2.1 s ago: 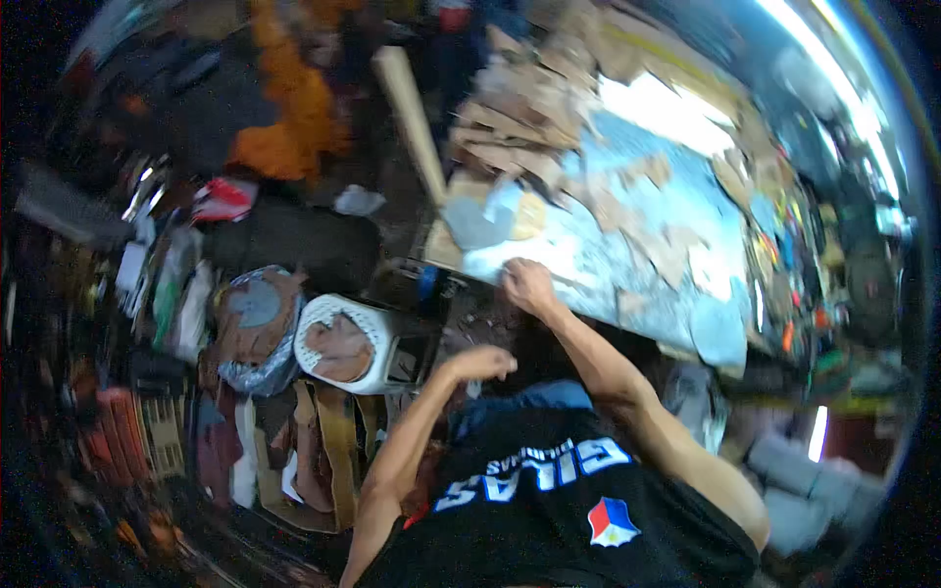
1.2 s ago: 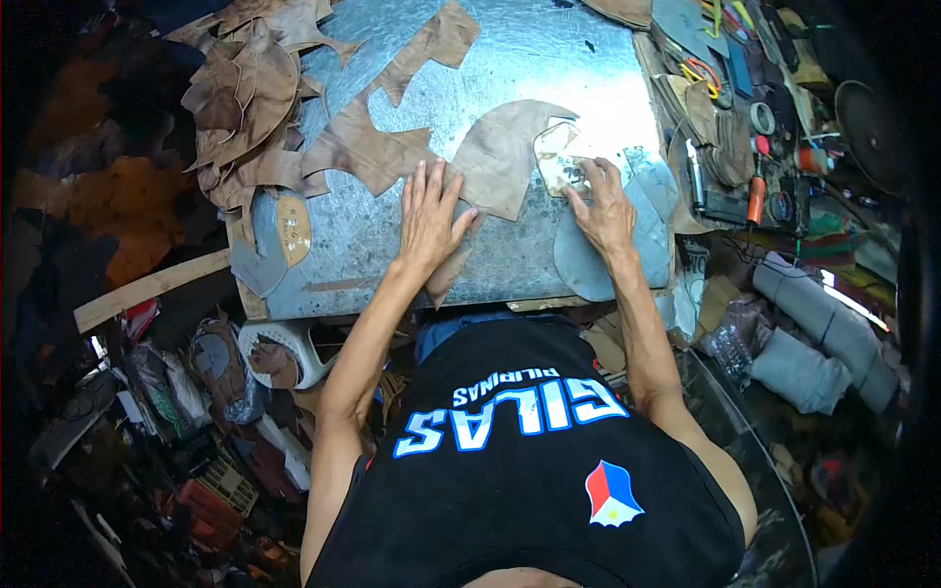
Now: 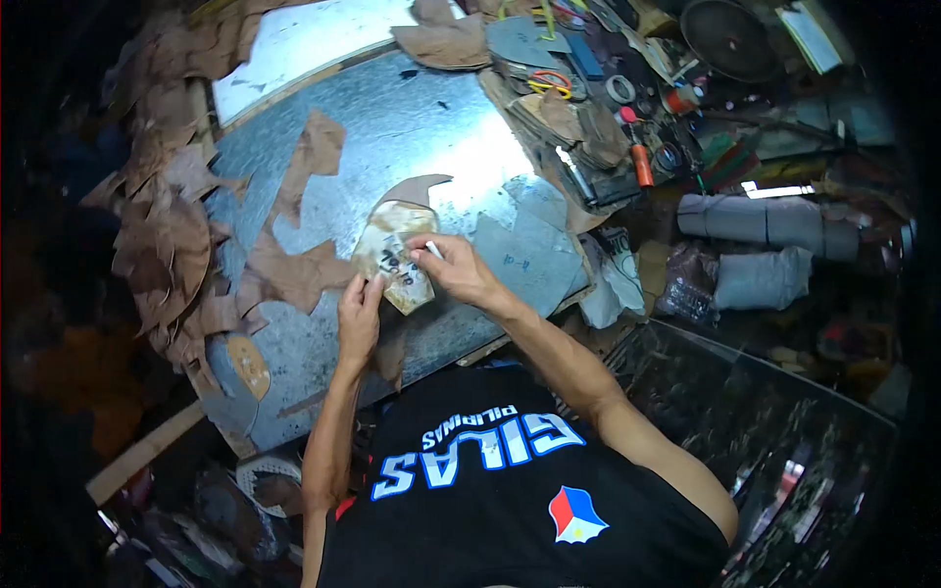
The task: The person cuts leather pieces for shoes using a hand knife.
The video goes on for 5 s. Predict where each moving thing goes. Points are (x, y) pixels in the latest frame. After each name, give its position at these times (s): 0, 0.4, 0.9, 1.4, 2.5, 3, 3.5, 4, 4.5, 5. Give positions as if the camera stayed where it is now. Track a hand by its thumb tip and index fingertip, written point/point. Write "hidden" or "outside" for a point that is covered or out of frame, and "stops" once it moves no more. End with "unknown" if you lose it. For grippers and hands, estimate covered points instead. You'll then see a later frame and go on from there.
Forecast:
worn cream pattern template: (394, 254) (379, 282) (422, 233) (449, 99) stops
small blue-grey pattern template marked 8-9: (540, 203) (540, 203) (540, 203) (540, 203) (540, 203) (532, 194) (538, 201) (443, 266) (448, 309) (368, 322)
thin white marking pen: (434, 250) (392, 312) (432, 269) (486, 186) (496, 227) (534, 216) (578, 189) (509, 211) (497, 185) (497, 185)
hand knife with metal collar: (575, 175) (575, 175) (575, 175) (575, 175) (575, 175) (575, 175) (575, 175) (575, 175) (566, 159) (553, 170)
large irregular brown leather piece: (397, 206) (397, 206) (397, 206) (402, 244) (443, 215) (436, 247) stops
left hand: (378, 277)/(383, 274) (337, 317)/(348, 321) (277, 367)/(246, 355) (297, 310)/(271, 287) (309, 325)/(304, 318) (296, 306)/(282, 292) (342, 286)/(305, 268) (410, 254)/(399, 237) (412, 300)/(410, 290) (329, 336)/(323, 323)
right hand: (412, 252)/(405, 248) (380, 315)/(379, 312) (408, 273)/(413, 279) (467, 189)/(473, 191) (475, 231)/(485, 229) (515, 223)/(522, 213) (560, 193)/(560, 192) (504, 219)/(500, 209) (567, 173)/(567, 156) (547, 183)/(546, 156)

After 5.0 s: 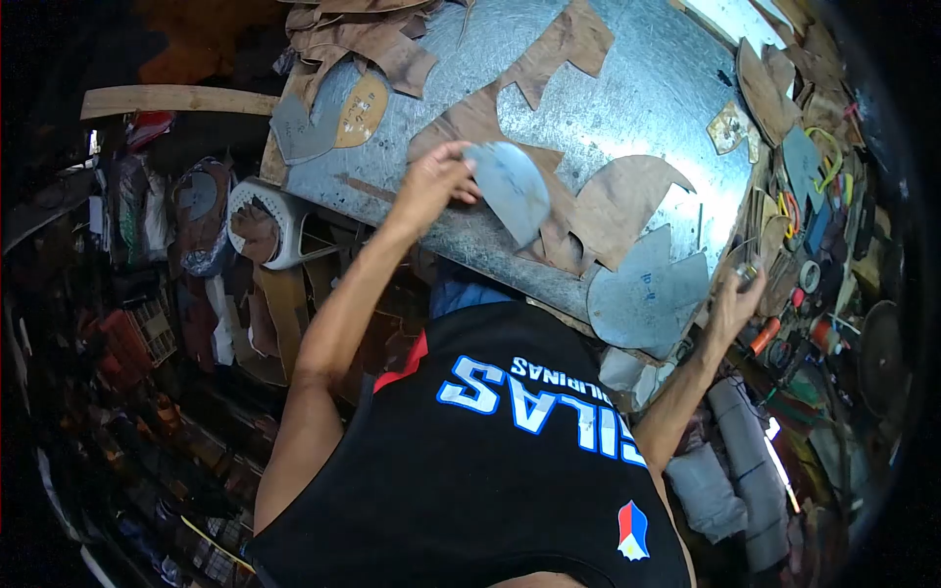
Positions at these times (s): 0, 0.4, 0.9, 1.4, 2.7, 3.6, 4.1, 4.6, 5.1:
small blue-grey pattern template marked 8-9: (512, 190) (482, 154) (480, 151) (480, 150) hidden (483, 145) stops
hand knife with metal collar: (747, 272) (538, 208) (521, 203) (543, 195) (443, 142) (447, 161) (462, 185) (472, 195) (509, 228)
left hand: (471, 163)/(474, 148) (469, 173)/(447, 125) (469, 175)/(448, 129) (468, 176)/(447, 132) (426, 92)/(487, 117) (473, 154)/(480, 125) (461, 153)/(472, 148) (466, 185)/(479, 163) (478, 199)/(480, 166)
right hand: (733, 273)/(751, 257) (529, 211)/(536, 186) (517, 209)/(521, 166) (530, 200)/(535, 174) (446, 145)/(445, 129) (464, 175)/(460, 157) (475, 195)/(472, 180) (487, 204)/(481, 188) (519, 240)/(517, 224)

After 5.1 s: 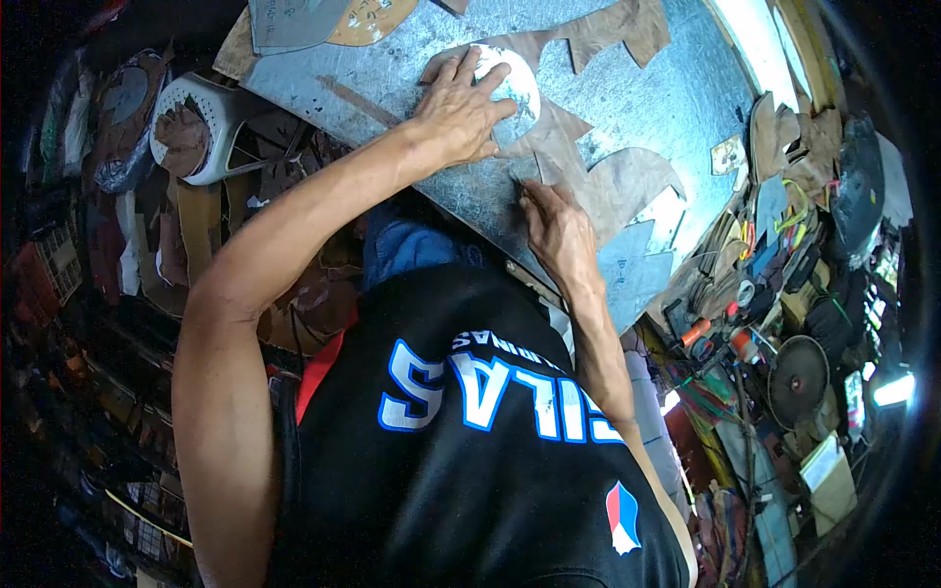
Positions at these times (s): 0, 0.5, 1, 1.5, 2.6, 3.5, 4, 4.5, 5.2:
hand knife with metal collar: (523, 188) (498, 46) (489, 44) (501, 45) (535, 57) (544, 80) (546, 91) (546, 118) (540, 141)
left hand: (489, 145)/(503, 110) (494, 139)/(502, 110) (495, 139)/(504, 110) (495, 139)/(501, 108) (496, 135)/(500, 105) (497, 135)/(524, 96) stops
right hand: (530, 204)/(529, 185) (511, 50)/(505, 39) (503, 48)/(493, 37) (519, 50)/(505, 38) (542, 66)/(534, 53) (554, 92)/(551, 82) (554, 104)/(553, 94) (553, 125)/(553, 118) (547, 146)/(549, 141)

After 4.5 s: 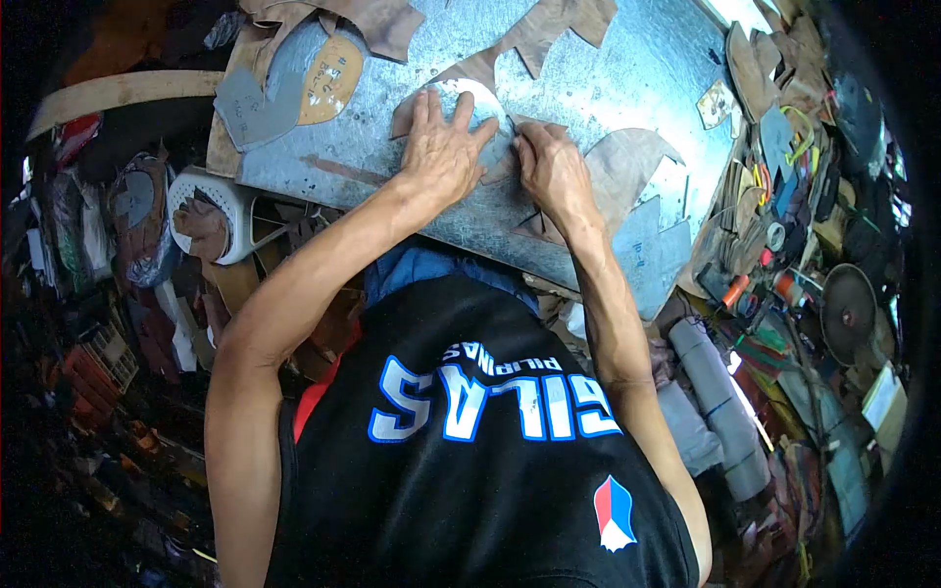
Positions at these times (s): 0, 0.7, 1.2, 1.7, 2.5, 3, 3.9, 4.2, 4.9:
small blue-grey pattern template marked 8-9: (478, 118) (478, 118) (478, 118) (478, 118) (490, 156) (580, 180) (588, 185) stops
hand knife with metal collar: (515, 135) (517, 158) (510, 163) (474, 205) (527, 195) (589, 225) (701, 244) (696, 244) (686, 243)
leaf-shaped brown leather piece: hidden hidden hidden hidden (478, 123) (478, 123) (654, 173) (744, 228) (749, 251)
left hand: (476, 162)/(494, 118) (478, 163)/(495, 122) (478, 159)/(497, 119) (482, 159)/(498, 118) (456, 60)/(467, 43) (467, 110)/(494, 70) (591, 146)/(601, 117) (564, 175)/(582, 141) (536, 155)/(551, 130)
right hand: (523, 140)/(523, 132) (524, 161)/(526, 155) (515, 167)/(520, 163) (471, 208)/(478, 208) (498, 185)/(515, 180) (577, 206)/(604, 205) (699, 234)/(700, 217) (776, 240)/(777, 231) (683, 235)/(688, 227)

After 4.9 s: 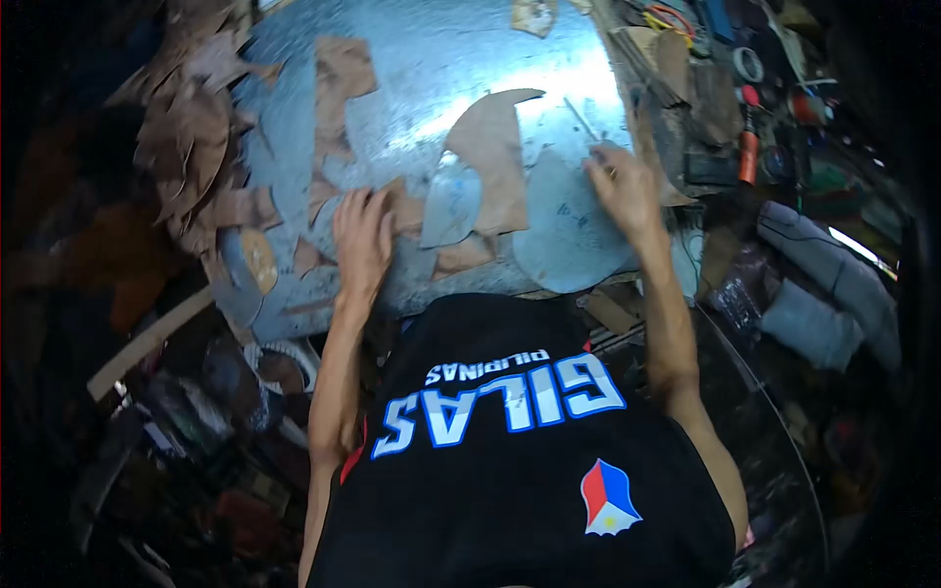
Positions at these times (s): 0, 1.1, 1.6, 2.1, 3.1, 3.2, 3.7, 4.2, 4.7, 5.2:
small blue-grey pattern template marked 8-9: (451, 201) (393, 226) (518, 215) (447, 210) stops
hand knife with metal collar: (604, 168) (444, 227) (549, 243) (491, 224) (516, 307) (515, 308) (472, 297) (470, 320) (469, 308) (437, 205)
large irregular brown leather piece: (491, 159) (410, 259) (418, 216) (419, 212) (454, 238) stops
left hand: (390, 218)/(381, 192) (346, 244)/(352, 229) (426, 293)/(433, 280) (420, 262)/(408, 234) (432, 219)/(422, 186) (432, 219)/(422, 188) (435, 217)/(427, 188) (436, 217)/(431, 183) (440, 211)/(436, 192) (482, 203)/(478, 181)
right hand: (590, 164)/(596, 148) (443, 223)/(439, 186) (514, 240)/(527, 228) (466, 228)/(470, 194) (501, 297)/(500, 291) (502, 304)/(503, 290) (458, 303)/(474, 275) (455, 319)/(460, 321) (463, 319)/(473, 289) (425, 205)/(438, 190)

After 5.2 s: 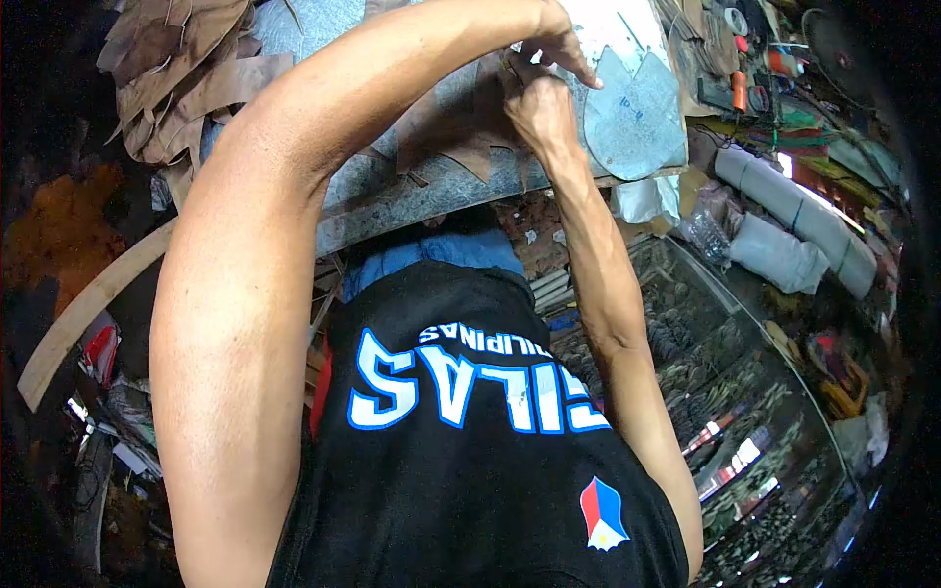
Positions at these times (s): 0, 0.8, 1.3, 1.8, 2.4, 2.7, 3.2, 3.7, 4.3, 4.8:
hand knife with metal collar: (516, 79) (513, 93) (522, 120) (556, 197) (584, 239) (673, 236) (519, 35) (514, 37) (543, 48) (553, 62)
jagged brown leather offcut: hidden hidden hidden (475, 142) (509, 213) hidden hidden hidden hidden hidden
left hand: (561, 83)/(542, 69) (519, 100)/(513, 83) (487, 109)/(511, 83) (489, 108)/(512, 84) (500, 86)/(510, 75) (516, 120)/(510, 84) (517, 122)/(516, 80) stops
right hand: (506, 77)/(513, 67) (514, 107)/(519, 100) (528, 130)/(526, 115) (551, 200)/(564, 184) (569, 238)/(575, 235) (663, 229)/(676, 224) (533, 40)/(518, 28) (531, 40)/(514, 31) (555, 53)/(542, 43) (563, 68)/(554, 54)

